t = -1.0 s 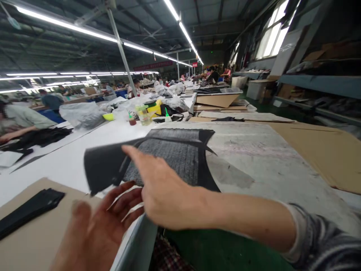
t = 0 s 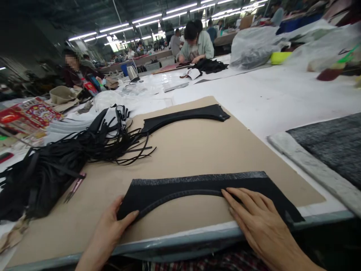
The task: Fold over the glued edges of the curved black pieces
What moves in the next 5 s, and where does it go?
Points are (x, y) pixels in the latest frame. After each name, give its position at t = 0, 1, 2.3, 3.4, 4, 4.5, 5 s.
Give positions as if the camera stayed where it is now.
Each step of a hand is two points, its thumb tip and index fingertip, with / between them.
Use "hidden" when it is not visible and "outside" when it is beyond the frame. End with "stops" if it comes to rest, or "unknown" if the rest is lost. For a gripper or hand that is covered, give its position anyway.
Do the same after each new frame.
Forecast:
right hand: (238, 208)/(223, 192) (210, 199)/(195, 191) (248, 218)/(232, 197) (292, 224)/(267, 209) (294, 227)/(269, 209) (298, 230)/(271, 212) (296, 231)/(272, 214)

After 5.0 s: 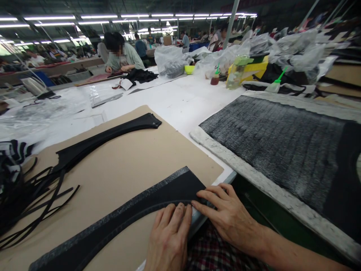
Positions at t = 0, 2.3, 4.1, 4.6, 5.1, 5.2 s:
curved black fabric piece: (127, 214) (137, 210) stops
thin black strip: hidden (14, 232) (41, 219) (57, 219) (49, 218) (52, 225)
left hand: (181, 223)/(191, 207) outside (51, 227)/(57, 220) (26, 237)/(34, 227) (16, 242)/(25, 231) (7, 254)/(19, 238)
right hand: (206, 209)/(192, 204) (165, 221)/(144, 215) (155, 225)/(134, 221) unknown

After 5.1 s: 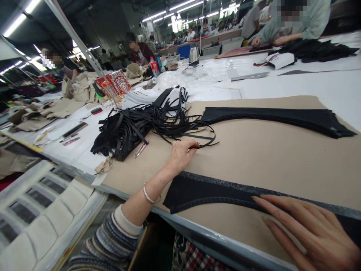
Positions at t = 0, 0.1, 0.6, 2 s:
thin black strip: (199, 147) (199, 153) (206, 151) (206, 151)
left hand: (195, 149)/(200, 147) (193, 152)/(199, 148) (200, 198)/(207, 191) (192, 154)/(198, 154)
right hand: (269, 224)/(249, 200) (262, 222)/(241, 201) (262, 216)/(245, 204) (231, 174)/(220, 168)

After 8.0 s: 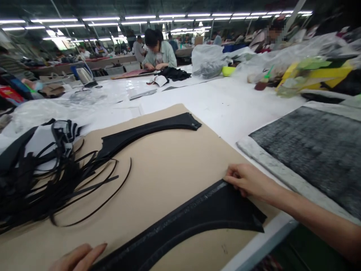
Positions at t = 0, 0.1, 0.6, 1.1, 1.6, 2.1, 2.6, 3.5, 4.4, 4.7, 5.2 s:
curved black fabric piece: (172, 230) (175, 222) (180, 216) (174, 224) stops
thin black strip: (168, 224) (173, 217) (179, 212) (173, 219) stops
right hand: (225, 176)/(230, 182) (226, 177)/(230, 183) (228, 178)/(232, 183) (227, 171)/(221, 172) (213, 210)/(192, 206) (223, 204)/(201, 195) (255, 190)/(230, 179) (200, 215)/(177, 211) (97, 268)/(94, 268) (97, 262)/(93, 270) (93, 264)/outside

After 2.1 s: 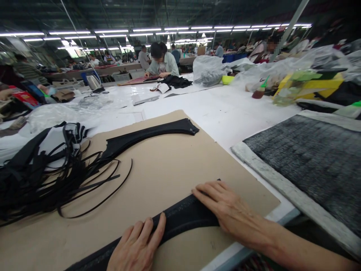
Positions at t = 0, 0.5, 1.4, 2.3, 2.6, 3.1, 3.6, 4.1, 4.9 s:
left hand: (139, 242)/(164, 216) (140, 242)/(164, 215) outside/(78, 263) outside outside/(76, 263) (64, 270)/outside outside outside/(75, 270) outside/(88, 258)
right hand: (211, 202)/(192, 194) (242, 190)/(220, 181) (192, 215)/(170, 210) (96, 256)/(93, 256) (97, 251)/(92, 257) (93, 252)/(90, 261) (97, 256)/(95, 266) (95, 268)/outside (100, 263)/(103, 264)

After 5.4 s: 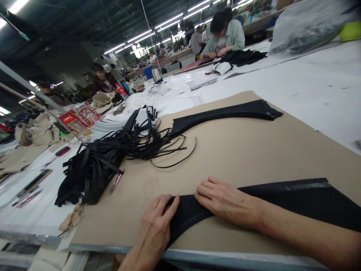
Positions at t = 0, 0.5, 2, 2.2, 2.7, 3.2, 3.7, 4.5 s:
curved black fabric piece: (231, 202) (234, 200) (233, 202) (232, 201) (238, 200) (236, 200) (241, 198) (245, 199)
left hand: (166, 210)/(179, 197) (175, 209)/(190, 196) (201, 205)/(220, 193) (208, 201)/(224, 194) (231, 207)/(251, 192) (231, 204)/(255, 191) (244, 200)/(268, 191) (286, 192)/(307, 193)
right hand: (202, 201)/(202, 204) (213, 200)/(213, 202) (254, 199)/(250, 198) (257, 199)/(252, 198) (263, 199)/(260, 198) (292, 199)/(280, 196) (310, 200)/(292, 194) (318, 193)/(311, 193)

